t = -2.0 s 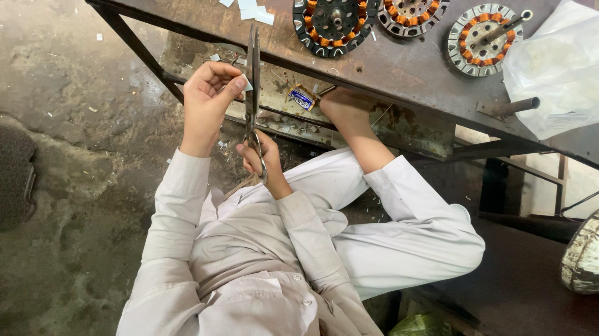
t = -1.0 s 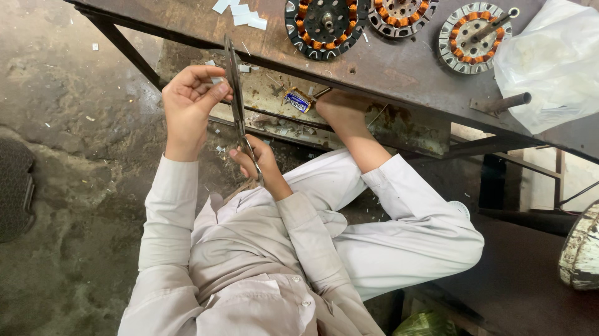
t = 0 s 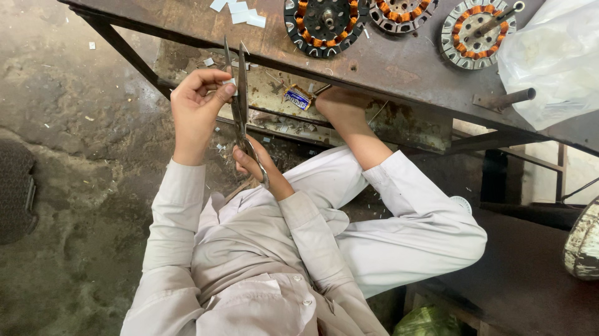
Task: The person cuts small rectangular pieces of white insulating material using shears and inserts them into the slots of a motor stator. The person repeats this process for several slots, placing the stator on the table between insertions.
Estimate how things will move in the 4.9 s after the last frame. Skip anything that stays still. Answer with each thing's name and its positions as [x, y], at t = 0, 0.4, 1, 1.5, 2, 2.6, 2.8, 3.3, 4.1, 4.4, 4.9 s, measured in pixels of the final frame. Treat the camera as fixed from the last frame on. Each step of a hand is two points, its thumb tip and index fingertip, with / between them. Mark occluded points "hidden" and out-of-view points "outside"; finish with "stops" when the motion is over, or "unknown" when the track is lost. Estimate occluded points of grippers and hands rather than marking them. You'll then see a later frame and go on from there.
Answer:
large metal shears: [241, 123] [245, 124] [270, 187] [287, 268] stops
black stator with copper windings: [327, 17] [327, 17] [327, 17] [327, 17] [327, 17] [327, 17] [327, 17] [327, 17] [346, 49] [346, 64] [340, 50]
small white insulation piece: [230, 85] [236, 88] [200, 88] [327, 180] [337, 177] [331, 182] [333, 183] [335, 120] [345, 46] [353, 71] [350, 47]
left hand: [232, 87]/[227, 74] [236, 90]/[232, 76] [198, 90]/[191, 82] [325, 181]/[328, 174] [333, 177]/[334, 172] [324, 187]/[325, 185] [325, 186]/[322, 184] [311, 117]/[317, 111] [337, 31]/[339, 25] [348, 54]/[350, 41] [336, 34]/[336, 28]
right hand: [235, 151]/[230, 146] [232, 157]/[244, 158] [284, 222]/[309, 219] [345, 195]/[351, 186] [342, 181]/[342, 177] [338, 181]/[340, 181] [340, 181]/[340, 179] [333, 128]/[341, 121] [351, 52]/[359, 44] [354, 75]/[365, 70] [348, 59]/[374, 36]

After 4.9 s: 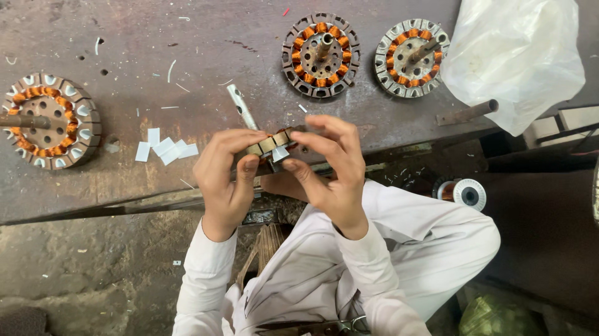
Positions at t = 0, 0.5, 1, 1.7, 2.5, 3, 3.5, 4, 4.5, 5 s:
large metal shears: [322, 329] [322, 329] [322, 329] [322, 329] [322, 329] [322, 329] [322, 329] [335, 330] [336, 305] [233, 197]
black stator with copper windings: [273, 147] [270, 166] [278, 177] [251, 117] [257, 115] [262, 118] [262, 126] stops
small white insulation piece: [280, 154] [272, 171] [279, 181] hidden hidden hidden hidden hidden hidden hidden
small white insulation piece: [142, 151] [142, 151] [142, 151] [142, 151] [142, 151] [142, 151] [152, 156] [162, 160] [156, 194] [185, 207]
left hand: [259, 152]/[257, 139] [273, 176]/[252, 156] [284, 198]/[266, 176] [237, 93]/[230, 77] [229, 100]/[218, 82] [234, 105]/[223, 89] [200, 140]/[188, 129] [165, 173]/[161, 163] [155, 201]/[148, 200] [191, 212]/[180, 201]
right hand: [284, 163]/[298, 136] [275, 174]/[287, 156] [284, 189]/[297, 175] [273, 107]/[275, 82] outside outside outside outside outside/[363, 310] [226, 236]/[238, 213]

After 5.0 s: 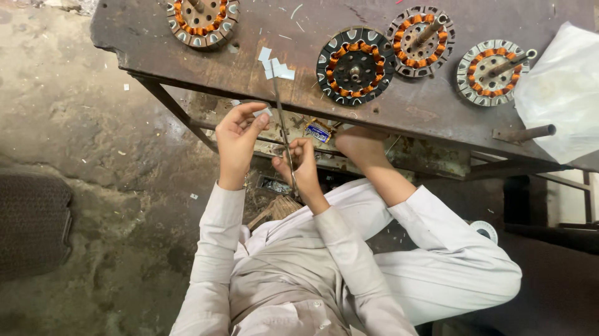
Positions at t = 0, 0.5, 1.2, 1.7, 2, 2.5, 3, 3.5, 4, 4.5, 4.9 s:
large metal shears: [285, 140] [275, 143] [273, 145] [272, 142] [274, 144] [278, 144] [280, 149] [263, 150] [262, 153] [270, 154] [269, 153]
small white insulation piece: [262, 113] [264, 120] [266, 121] [263, 127] [270, 130] [279, 148] [267, 130] [247, 117] [246, 121] [267, 132] [265, 132]
left hand: [267, 116]/[263, 104] [268, 123]/[266, 112] [265, 124]/[264, 113] [268, 129]/[264, 120] [271, 138]/[267, 120] [284, 152]/[284, 142] [274, 136]/[273, 127] [250, 118]/[249, 110] [244, 124]/[241, 117] [267, 135]/[262, 123] [267, 136]/[261, 124]
right hand: [274, 161]/[291, 148] [258, 168]/[272, 160] [260, 169]/[275, 162] [267, 166]/[281, 171] [266, 167]/[277, 171] [271, 168]/[278, 172] [273, 172]/[274, 170] [261, 189]/[265, 184] [261, 191]/[262, 185] [265, 185]/[264, 180] [265, 188]/[275, 191]

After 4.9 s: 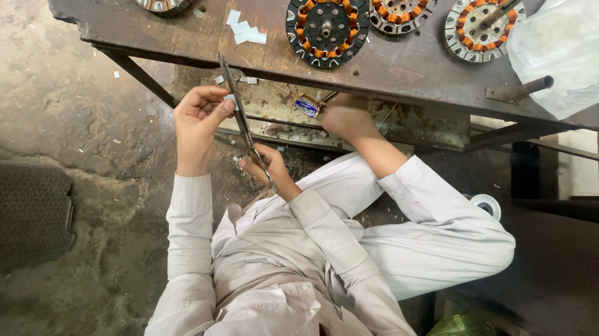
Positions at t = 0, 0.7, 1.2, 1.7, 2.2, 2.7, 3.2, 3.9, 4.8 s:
large metal shears: [243, 127] [248, 124] [244, 127] [244, 128] [245, 129] [245, 130] [246, 134] [296, 256] [296, 256]
small white insulation piece: [230, 101] [221, 97] [229, 100] [230, 102] [233, 103] [231, 105] [212, 100] [311, 137] [300, 130]
left hand: [231, 104]/[224, 92] [225, 101]/[218, 89] [229, 104]/[225, 91] [229, 105]/[223, 93] [233, 105]/[227, 93] [231, 108]/[227, 95] [206, 101]/[203, 94] [303, 142]/[305, 134] [291, 134]/[291, 130]
right hand: [240, 164]/[251, 166] [242, 156]/[245, 157] [241, 162]/[240, 154] [242, 164]/[253, 166] [239, 166]/[244, 162] [243, 168]/[250, 165] [254, 170]/[270, 173] [321, 196]/[324, 180] [306, 133]/[306, 123]

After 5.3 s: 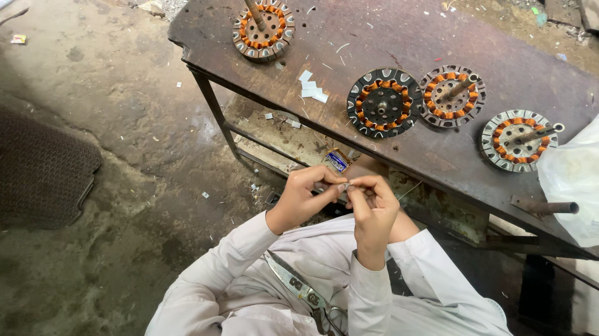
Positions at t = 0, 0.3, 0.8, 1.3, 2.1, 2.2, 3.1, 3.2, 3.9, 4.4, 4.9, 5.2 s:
black stator with copper windings: [384, 104] [384, 104] [384, 104] [384, 104] [384, 104] [384, 104] [384, 104] [384, 104] [384, 104] [384, 104] [382, 111] [372, 115]
small white insulation piece: [344, 187] [344, 187] [340, 187] [322, 194] [345, 186] [347, 187] [346, 189] [345, 188] [344, 188] [357, 183] [384, 154] [397, 122]
left hand: [339, 186]/[339, 183] [337, 188]/[337, 187] [337, 189]/[328, 187] [319, 190]/[317, 186] outside outside outside outside outside/[338, 320] [379, 69]/[376, 47] [382, 105]/[384, 85] [369, 119]/[364, 99]
right hand: [351, 185]/[354, 179] [347, 188]/[348, 181] [347, 188]/[346, 184] [324, 201]/[327, 192] [345, 189]/[352, 186] [346, 190]/[352, 187] [344, 192]/[351, 188] [344, 192]/[352, 188] [342, 191]/[349, 187] [357, 184]/[362, 185] [383, 160]/[386, 160] [395, 125]/[399, 124]

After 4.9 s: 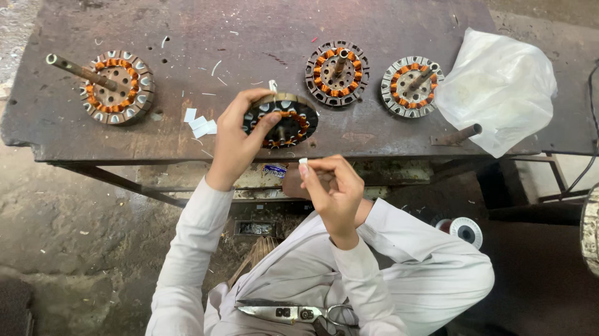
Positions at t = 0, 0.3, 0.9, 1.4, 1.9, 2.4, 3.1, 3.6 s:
black stator with copper windings: [280, 121] [272, 130] [273, 128] [276, 134] [243, 126] [227, 148] [229, 127] [278, 103]
small white insulation piece: [303, 161] [298, 126] [293, 123] [296, 134] [281, 117] hidden hidden hidden
left hand: [276, 116]/[267, 96] [271, 136]/[254, 120] [273, 141]/[255, 123] [267, 151]/[257, 134] [234, 152]/[221, 124] [205, 159]/[208, 139] [211, 141]/[213, 129] [272, 104]/[260, 80]
right hand: [305, 167]/[308, 165] [298, 129]/[301, 127] [295, 128]/[300, 123] [300, 134]/[307, 128] [281, 131]/[289, 109] [279, 140]/[283, 128] [278, 127]/[284, 112] [292, 108]/[306, 87]

